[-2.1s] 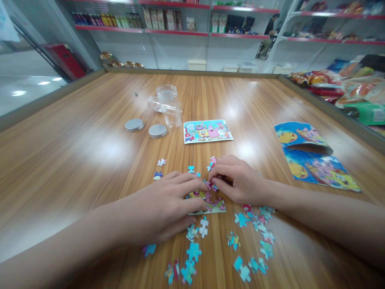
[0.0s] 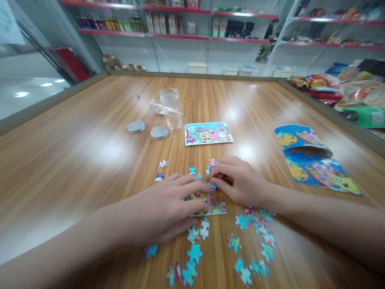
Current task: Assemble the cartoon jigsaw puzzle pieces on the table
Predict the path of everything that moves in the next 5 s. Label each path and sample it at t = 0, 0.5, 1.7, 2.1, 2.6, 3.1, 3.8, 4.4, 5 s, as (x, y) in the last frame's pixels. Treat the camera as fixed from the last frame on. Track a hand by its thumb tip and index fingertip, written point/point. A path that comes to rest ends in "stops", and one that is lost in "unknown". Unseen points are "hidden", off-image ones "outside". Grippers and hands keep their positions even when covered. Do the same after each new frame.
partly assembled SpongeBob puzzle section: (209, 202) (209, 202) (209, 202) (209, 202) (209, 202) (209, 202) (209, 202) (204, 195) (206, 194)
white and pale pink puzzle piece: (163, 164) (163, 164) (163, 164) (165, 163) (164, 159) (164, 155) stops
left hand: (197, 218)/(209, 214) (176, 173)/(179, 174) (169, 203)/(155, 197) (163, 180)/(156, 176) (162, 181)/(159, 182) (169, 179)/(164, 182) (178, 200)/(170, 199) (184, 197)/(175, 200) (184, 211)/(178, 199)
right hand: (213, 180)/(214, 182) (214, 185)/(214, 184) (224, 175)/(218, 179) (223, 175)/(218, 179) (223, 176)/(217, 181) (222, 177)/(216, 182) (221, 179)/(216, 184) (218, 181)/(214, 185) (219, 181)/(213, 185)

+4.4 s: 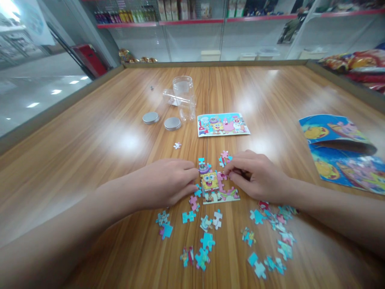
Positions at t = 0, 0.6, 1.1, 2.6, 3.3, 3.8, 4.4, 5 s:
left hand: (197, 188)/(188, 190) (197, 200)/(191, 189) (195, 198)/(189, 192) (194, 192)/(192, 196) (204, 194)/(205, 188) (208, 196)/(204, 190) stops

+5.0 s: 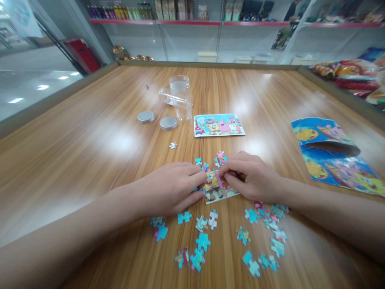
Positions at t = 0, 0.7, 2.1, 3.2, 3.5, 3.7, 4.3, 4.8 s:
partly assembled SpongeBob puzzle section: (216, 186) (216, 186) (216, 187) (216, 188) (219, 190) (217, 190) (210, 192) (210, 192)
left hand: (204, 194)/(199, 191) (204, 189)/(200, 190) (205, 194)/(207, 188) (203, 192)/(210, 186) (207, 193)/(218, 185) (206, 200)/(218, 192) (192, 171)/(198, 167) (180, 175)/(174, 172)
right hand: (228, 175)/(222, 181) (228, 175)/(222, 182) (230, 171)/(223, 173) (241, 150)/(239, 152) (239, 147)/(238, 147) (226, 170)/(215, 164) (225, 168)/(216, 168) (226, 169)/(218, 168)

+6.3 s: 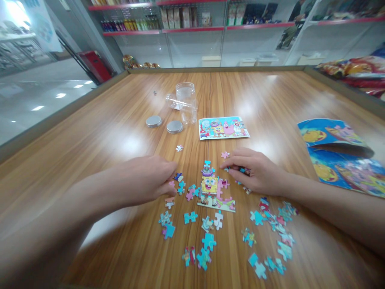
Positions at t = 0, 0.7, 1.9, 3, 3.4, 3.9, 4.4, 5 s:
partly assembled SpongeBob puzzle section: (215, 194) (215, 194) (217, 184) (216, 194) (216, 194) (216, 194) (218, 196) (220, 199)
left hand: (175, 187)/(166, 188) (173, 194)/(168, 199) (220, 201)/(209, 209) (207, 195)/(211, 193) (206, 196)/(210, 194) (206, 196)/(209, 194) (204, 194)/(217, 191) (211, 195)/(222, 192)
right hand: (231, 170)/(223, 171) (231, 170)/(223, 170) (224, 206)/(226, 205) (228, 174)/(230, 181) (228, 173)/(228, 181) (227, 173)/(231, 180) (227, 174)/(227, 180) (228, 176)/(230, 182)

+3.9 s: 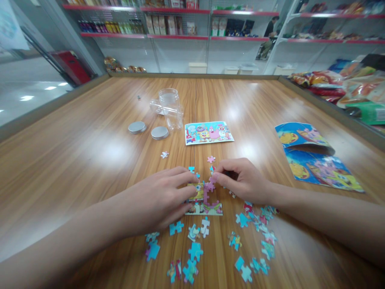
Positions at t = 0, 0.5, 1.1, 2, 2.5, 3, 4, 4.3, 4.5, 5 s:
partly assembled SpongeBob puzzle section: (203, 200) (205, 202) (207, 205) stops
left hand: (192, 203)/(196, 200) (190, 201)/(204, 197) (197, 201)/(209, 197) (198, 205)/(207, 202) (198, 204)/(207, 201) (198, 205)/(208, 202) (199, 206)/(209, 204) (201, 206)/(211, 203) (201, 201)/(208, 199) (201, 201)/(209, 199)
right hand: (213, 177)/(217, 184) (213, 179)/(214, 185) (213, 181)/(216, 186) (213, 185)/(213, 189) (212, 186)/(215, 190) (212, 186)/(214, 191) (213, 185)/(213, 189) (214, 185)/(214, 189) (215, 183)/(215, 187) (216, 194)/(216, 197)

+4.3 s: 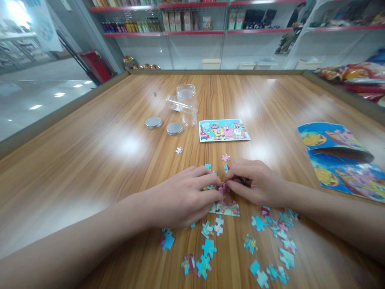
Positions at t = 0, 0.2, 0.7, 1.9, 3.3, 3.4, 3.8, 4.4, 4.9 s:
left hand: (215, 204)/(225, 202) (216, 199)/(222, 198) (215, 199)/(224, 198) (213, 201)/(222, 197) (211, 203)/(219, 200) stops
right hand: (228, 184)/(228, 188) (229, 182)/(229, 186) (231, 193)/(230, 196) (230, 181)/(228, 184) (227, 190)/(226, 190) (227, 191)/(226, 191) (227, 189)/(226, 191) stops

